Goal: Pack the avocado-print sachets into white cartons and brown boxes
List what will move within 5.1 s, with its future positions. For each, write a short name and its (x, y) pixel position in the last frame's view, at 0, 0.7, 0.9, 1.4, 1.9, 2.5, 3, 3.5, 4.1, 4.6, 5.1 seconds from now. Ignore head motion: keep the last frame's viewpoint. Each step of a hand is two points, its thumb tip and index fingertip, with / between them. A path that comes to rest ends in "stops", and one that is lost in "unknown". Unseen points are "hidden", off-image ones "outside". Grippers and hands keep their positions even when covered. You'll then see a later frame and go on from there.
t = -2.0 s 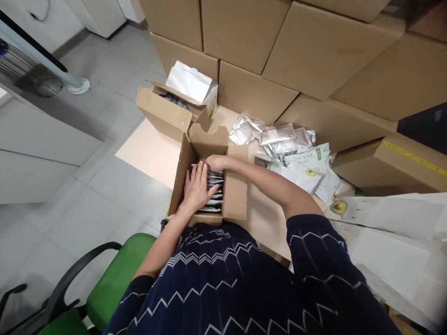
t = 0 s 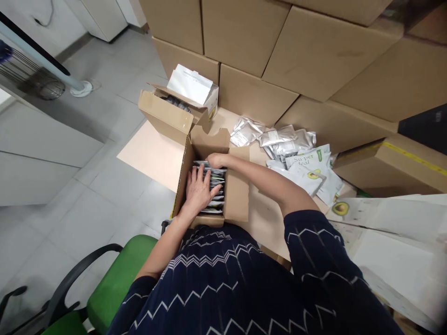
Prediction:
small silver sachet: (242, 137) (242, 137) (239, 134) (241, 139) (253, 129) (217, 140) (208, 159) hidden hidden hidden hidden
white avocado-print sachet: (300, 181) (300, 181) (300, 181) (300, 181) (300, 181) (300, 181) (300, 181) (300, 181) (296, 180) (291, 156) (208, 141)
right hand: (212, 168)/(210, 166) (244, 132)/(249, 127) (236, 144)/(244, 131) (242, 149)/(241, 144) (262, 135)/(258, 134) (230, 137)/(224, 142) (215, 159)/(214, 160) (211, 161)/(208, 161) (274, 181)/(279, 161) (297, 157)/(294, 154) (217, 141)/(214, 135)

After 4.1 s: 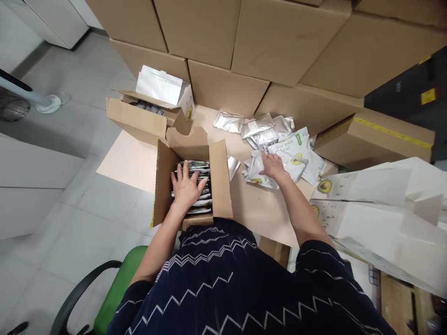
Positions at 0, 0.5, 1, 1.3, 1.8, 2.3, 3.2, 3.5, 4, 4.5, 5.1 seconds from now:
white avocado-print sachet: (278, 168) (265, 147) (179, 144) (184, 160) (186, 160) (191, 159) (191, 159) (191, 159) (191, 159) hidden hidden
white avocado-print sachet: hidden hidden (285, 174) (285, 174) (285, 174) (285, 174) (294, 159) (216, 140) (184, 153) (181, 157) (182, 161)
right hand: (259, 172)/(262, 152) (272, 146)/(270, 144) (190, 142)/(188, 137) (196, 159)/(190, 153) (195, 156)/(194, 158) (233, 148)/(228, 141) (290, 169)/(289, 163) (228, 147)/(224, 142) (200, 154)/(193, 146) (192, 155)/(191, 156) (193, 162)/(190, 163)

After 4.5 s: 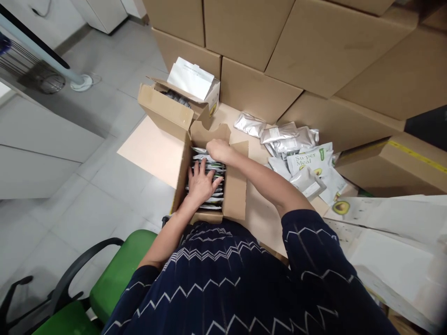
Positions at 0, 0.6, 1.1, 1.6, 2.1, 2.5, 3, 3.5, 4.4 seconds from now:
brown cardboard box with yellow tape: (209, 176) (209, 176) (209, 176) (206, 179) (222, 181) (221, 179) (228, 177) (224, 171) (224, 172)
white avocado-print sachet: (201, 151) (201, 155) (204, 155) (209, 154) hidden hidden hidden hidden hidden
left hand: (221, 179)/(214, 172) (217, 184)/(212, 175) (214, 190)/(210, 179) (184, 209)/(178, 199) (192, 178)/(196, 168) (183, 163)/(186, 156) (205, 180)/(204, 164) (198, 183)/(182, 164) (210, 195)/(202, 179)
right hand: (212, 151)/(210, 152) (211, 158)/(208, 158) (215, 158)/(213, 160) (220, 141)/(225, 144) (262, 161)/(259, 168) (256, 176)/(251, 166) (269, 182)/(255, 169) (254, 165)/(253, 160) (251, 166)/(248, 150)

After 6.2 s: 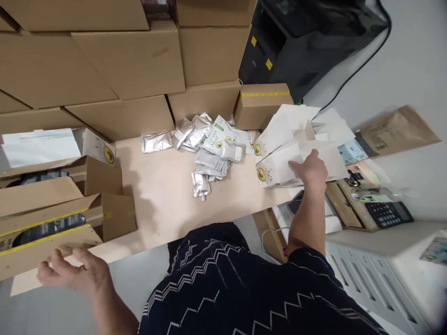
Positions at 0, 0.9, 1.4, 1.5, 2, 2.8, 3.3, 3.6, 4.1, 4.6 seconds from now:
white avocado-print carton: (297, 164) (226, 198) (223, 197) (226, 200) (216, 201) (167, 194) (158, 203) (177, 209) (174, 200) (174, 198)
right hand: (290, 162)/(306, 154) (195, 245)/(196, 235) unknown

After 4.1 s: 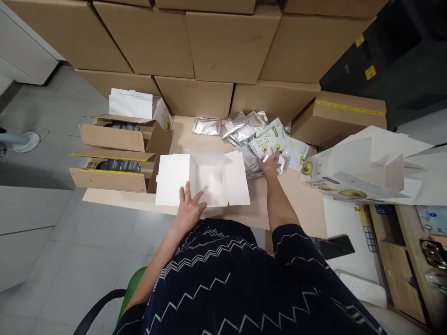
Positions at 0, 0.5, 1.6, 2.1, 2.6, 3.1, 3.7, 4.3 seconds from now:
small silver sachet: (278, 162) (275, 159) (206, 196) (212, 197) (212, 197) (212, 197) (212, 197) hidden
white avocado-print sachet: (269, 140) (269, 140) (269, 140) (269, 140) (269, 138) (278, 145) (204, 189) (204, 194)
left hand: (202, 206)/(203, 210) (204, 205)/(205, 204) (205, 206)/(199, 190) (204, 206)/(201, 194) stops
right hand: (259, 159)/(277, 152) (284, 165)/(283, 156) (207, 197)/(207, 199) (244, 148)/(243, 142) (254, 156)/(268, 145) (288, 156)/(287, 151) (210, 185)/(210, 187) (203, 197)/(208, 194)

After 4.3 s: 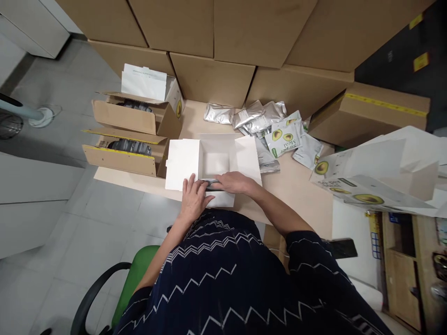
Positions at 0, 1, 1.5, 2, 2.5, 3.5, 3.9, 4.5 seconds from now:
white avocado-print sachet: (212, 183) (222, 186) (222, 186) (222, 186) hidden hidden hidden hidden
white avocado-print sachet: (285, 135) (285, 131) (255, 148) (214, 172) (217, 181) (224, 181) (224, 181) hidden
white avocado-print sachet: hidden hidden (280, 134) (280, 134) (280, 134) (287, 129) (301, 127) (213, 173)
left hand: (212, 196)/(208, 183) (207, 189)/(212, 184) (208, 188)/(212, 184) (209, 188)/(213, 184) (208, 187)/(210, 178) (212, 186)/(217, 182) stops
right hand: (212, 186)/(216, 184) (264, 144)/(285, 135) unknown

